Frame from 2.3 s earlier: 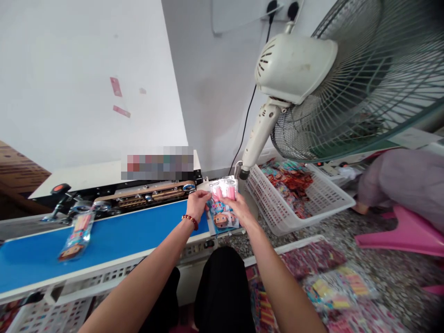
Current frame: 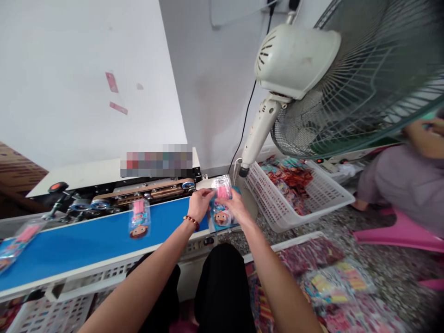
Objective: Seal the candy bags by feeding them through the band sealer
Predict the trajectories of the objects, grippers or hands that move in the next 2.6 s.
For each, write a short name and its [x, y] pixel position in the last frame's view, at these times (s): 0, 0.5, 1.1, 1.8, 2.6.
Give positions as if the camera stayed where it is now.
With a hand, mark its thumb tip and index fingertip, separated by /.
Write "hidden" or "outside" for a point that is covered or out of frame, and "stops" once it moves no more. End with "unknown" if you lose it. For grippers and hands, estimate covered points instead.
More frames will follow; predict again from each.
stack of candy bags: [221, 203] [226, 200] [222, 200] [225, 200] [228, 195]
cartoon candy bag: hidden [207, 202] [156, 214] [156, 214] hidden
cartoon candy bag: hidden hidden hidden [194, 202] [102, 226]
left hand: [214, 192]/[213, 197] [198, 194]/[198, 196] [204, 195]/[203, 199] [187, 195]/[184, 201] [204, 193]/[201, 197]

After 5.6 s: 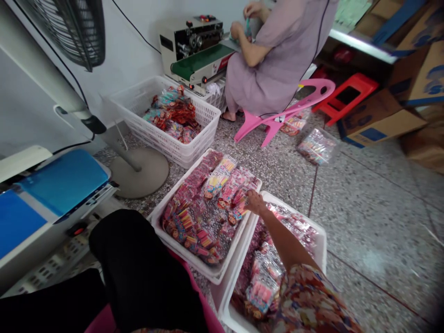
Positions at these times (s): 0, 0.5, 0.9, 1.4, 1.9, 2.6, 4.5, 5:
stack of candy bags: [242, 201] [241, 201] [201, 206] [4, 212] [24, 181] [36, 185] [47, 176] [40, 182]
right hand: [245, 207]/[245, 196] [246, 212]/[243, 205] [215, 207]/[212, 198] [22, 214]/[18, 161] [24, 204]/[31, 176] [43, 186]/[47, 171] [23, 176]/[39, 161] [4, 181]/[23, 161]

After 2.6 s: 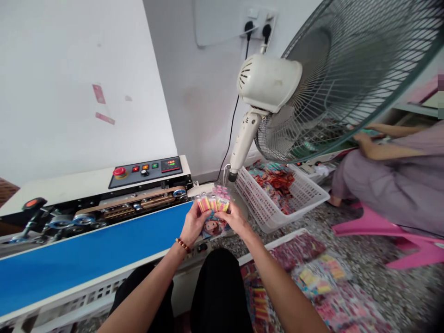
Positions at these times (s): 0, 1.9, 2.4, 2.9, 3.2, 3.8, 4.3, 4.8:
cartoon candy bag: hidden [184, 213] [130, 231] [130, 231] [130, 231] hidden hidden hidden
cartoon candy bag: hidden hidden hidden [194, 208] [171, 218] [97, 243] [97, 243] hidden
cartoon candy bag: hidden hidden hidden hidden hidden [203, 211] [170, 218] [111, 237]
left hand: [211, 210]/[207, 201] [179, 207]/[176, 211] [202, 201]/[201, 206] [185, 203]/[185, 207] [164, 208]/[161, 209] [198, 198]/[196, 204] [165, 207]/[161, 208] [206, 201]/[204, 205]
right hand: [216, 212]/[218, 202] [213, 203]/[216, 194] [208, 203]/[212, 192] [213, 201]/[215, 194] stops

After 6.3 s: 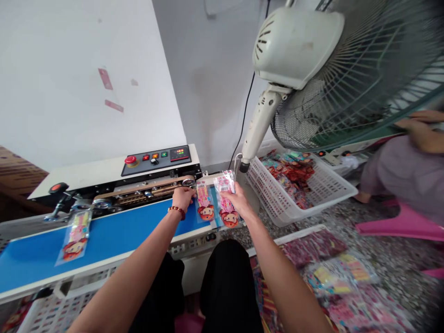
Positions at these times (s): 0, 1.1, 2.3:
cartoon candy bag: [205, 202] [80, 235] hidden
cartoon candy bag: hidden [201, 202] [80, 234]

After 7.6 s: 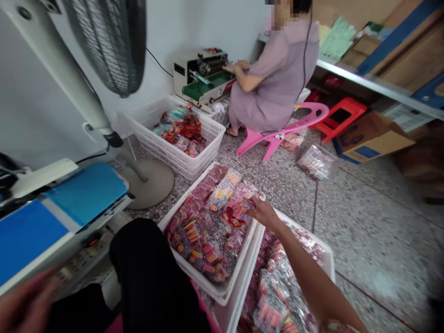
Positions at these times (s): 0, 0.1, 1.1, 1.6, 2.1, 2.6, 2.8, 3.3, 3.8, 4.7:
stack of candy bags: [239, 209] [218, 208] [75, 195] [71, 195] [78, 192] [72, 195] [67, 197] [74, 194] [71, 198] [72, 199]
cartoon candy bag: hidden hidden hidden hidden [22, 212] [19, 226] outside outside outside hidden
cartoon candy bag: hidden hidden hidden hidden hidden hidden hidden [38, 206] outside hidden
right hand: [248, 212]/[247, 206] [227, 208]/[226, 201] [62, 195]/[65, 178] [52, 185]/[65, 178] [52, 182]/[67, 175] [45, 183]/[63, 175] [38, 184]/[57, 175] [41, 184]/[61, 175] [37, 185]/[59, 177] [45, 184]/[64, 176]

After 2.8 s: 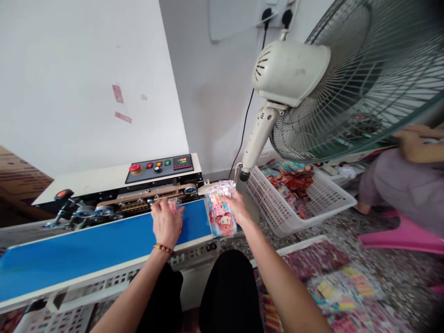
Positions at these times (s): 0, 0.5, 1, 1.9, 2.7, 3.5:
cartoon candy bag: [175, 211] [117, 233] [117, 233] hidden hidden hidden
cartoon candy bag: hidden [210, 207] [169, 218] [61, 246] hidden hidden
cartoon candy bag: hidden hidden hidden [183, 214] [90, 238] hidden
cartoon candy bag: hidden hidden hidden hidden [203, 208] [128, 229]
left hand: [183, 204]/[177, 200] [204, 199]/[203, 203] [188, 202]/[187, 205] [177, 201]/[176, 202] [196, 201]/[198, 204] [206, 199]/[207, 204]

